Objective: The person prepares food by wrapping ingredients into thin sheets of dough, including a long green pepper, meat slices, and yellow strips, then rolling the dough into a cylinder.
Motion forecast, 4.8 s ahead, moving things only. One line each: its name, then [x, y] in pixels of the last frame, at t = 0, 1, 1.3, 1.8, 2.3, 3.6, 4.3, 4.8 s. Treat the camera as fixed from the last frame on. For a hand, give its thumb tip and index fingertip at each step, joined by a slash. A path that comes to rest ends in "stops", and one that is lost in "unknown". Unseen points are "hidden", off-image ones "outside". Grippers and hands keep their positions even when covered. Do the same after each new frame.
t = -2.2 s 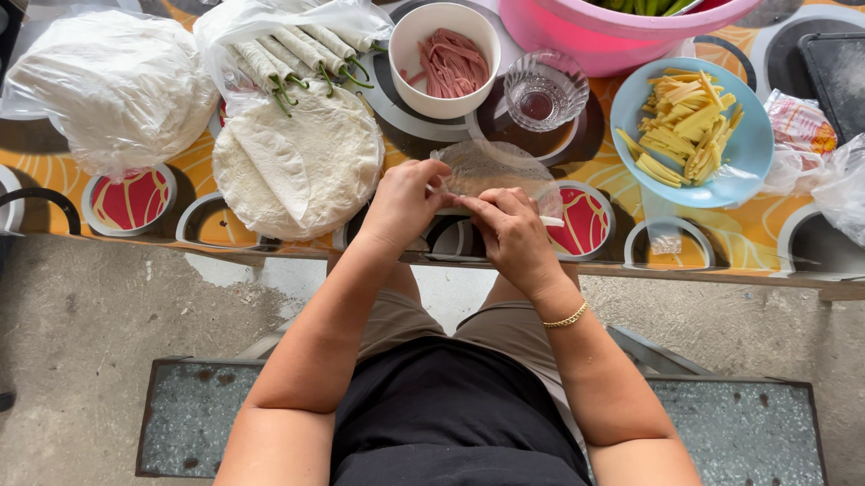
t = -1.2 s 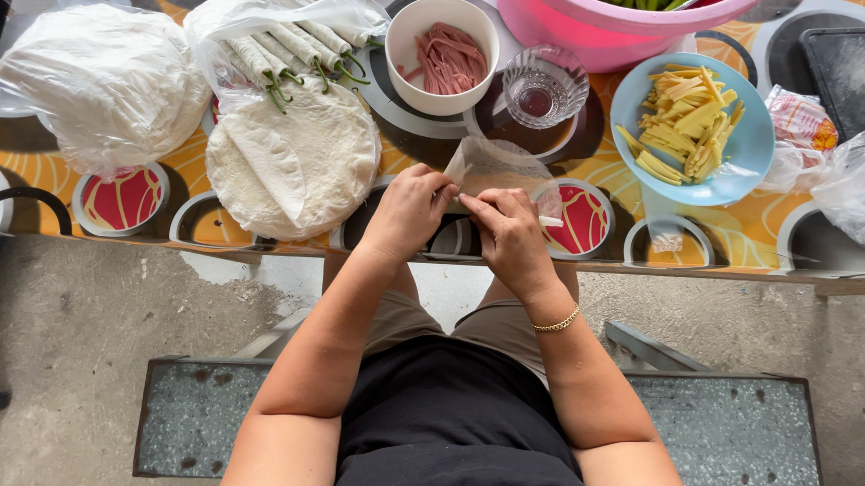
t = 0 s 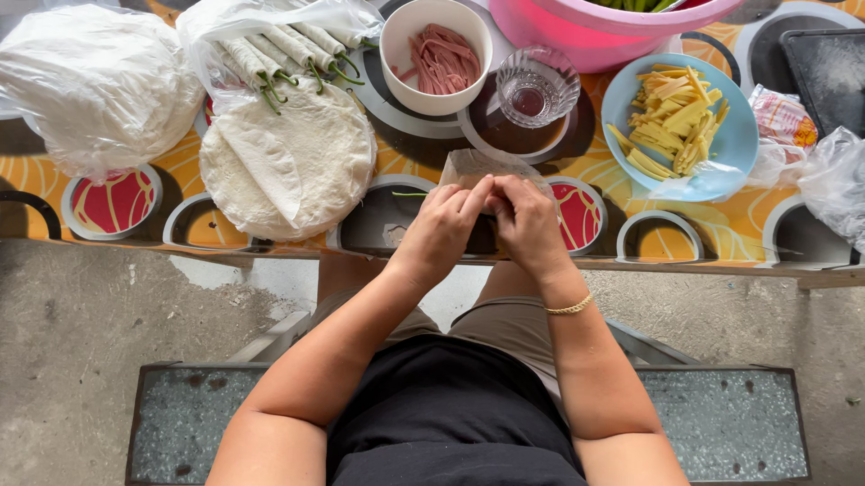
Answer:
green pepper rolled in dough wrapper: [487, 203] [498, 222] [497, 223] [493, 223] [492, 224] [493, 215] [492, 202] [493, 199]
left hand: [469, 217]/[489, 173] [514, 248]/[537, 221] [518, 249]/[535, 224] [517, 252]/[540, 220] [517, 251]/[537, 220] [465, 224]/[483, 206] [440, 207]/[470, 183] [441, 203]/[465, 183]
right hand: [494, 198]/[491, 184] [554, 234]/[551, 225] [545, 230]/[554, 224] [539, 239]/[553, 212] [547, 239]/[558, 201] [539, 221]/[530, 211] [543, 221]/[528, 202] [531, 222]/[527, 205]

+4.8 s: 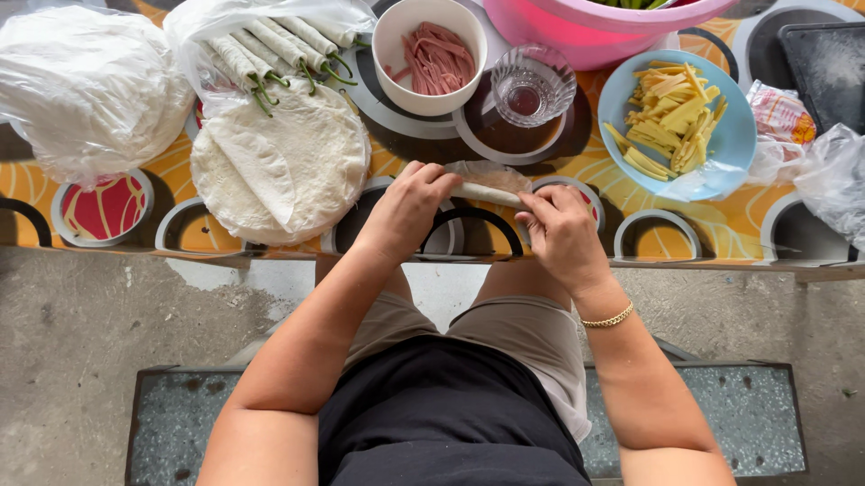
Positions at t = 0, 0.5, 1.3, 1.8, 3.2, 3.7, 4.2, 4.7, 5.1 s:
green pepper rolled in dough wrapper: [487, 193] [483, 210] [484, 213] [482, 212] [478, 216] [477, 218] [476, 215] [488, 211] [487, 204]
left hand: [433, 198]/[458, 178] [495, 254]/[510, 212] [504, 256]/[510, 214] [502, 260]/[512, 214] [501, 259]/[510, 217] [501, 262]/[503, 222] [501, 261]/[504, 217] [472, 238]/[514, 209] [447, 209]/[477, 180]
right hand: [525, 217]/[521, 199] [530, 230]/[519, 214] [539, 201]/[532, 148] [517, 244]/[525, 169] [509, 133]/[542, 54] [485, 227]/[481, 148] [490, 233]/[485, 157] [522, 245]/[552, 175] [523, 224]/[523, 211]

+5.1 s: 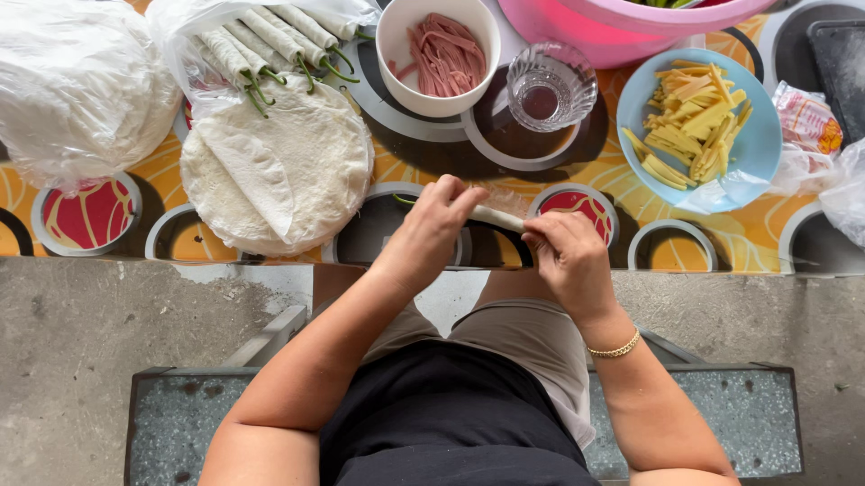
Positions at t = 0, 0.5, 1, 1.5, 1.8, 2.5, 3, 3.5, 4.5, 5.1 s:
green pepper rolled in dough wrapper: [492, 216] [493, 206] [487, 220] [491, 212] [491, 207] [496, 201] [478, 242] [484, 196] [426, 225] [355, 89]
left hand: [451, 220]/[483, 191] [446, 207]/[475, 191] [442, 228]/[467, 203] [452, 218]/[482, 201] [453, 219]/[475, 193] [444, 207]/[480, 181] [518, 287]/[520, 221] [518, 216]/[540, 150] [367, 150]/[383, 160] [288, 61]/[235, 13]
right hand: [529, 237]/[530, 225] [530, 232]/[527, 213] [539, 235]/[525, 216] [537, 224]/[518, 206] [524, 227]/[515, 208] [523, 215]/[524, 187] [532, 248]/[529, 231] [572, 232]/[574, 221] [448, 273]/[463, 238] [404, 144]/[409, 118]

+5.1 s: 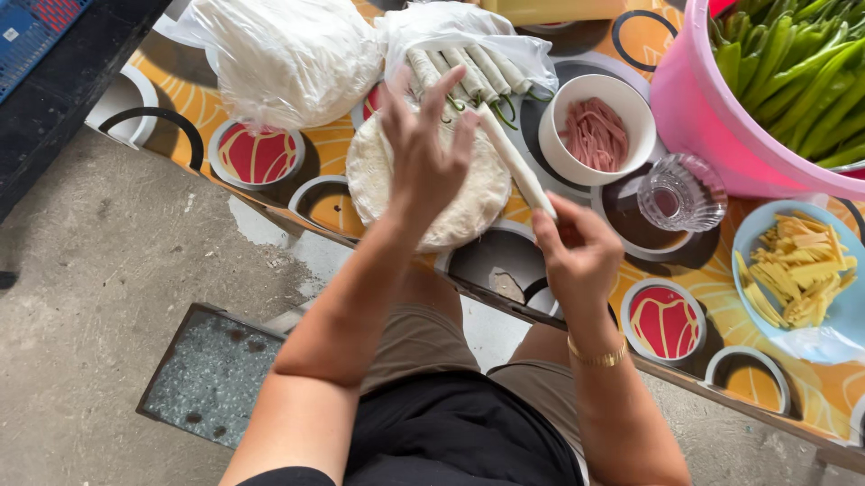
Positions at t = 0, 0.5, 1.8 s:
green pepper rolled in dough wrapper: [515, 159] [453, 52] hidden
thin white dough sheet: [406, 175] [406, 175] [540, 170]
left hand: [467, 119]/[448, 74] [411, 80]/[432, 14] [430, 170]/[424, 128]
right hand: [538, 216]/[548, 196] [453, 64]/[461, 45] [595, 110]/[589, 110]

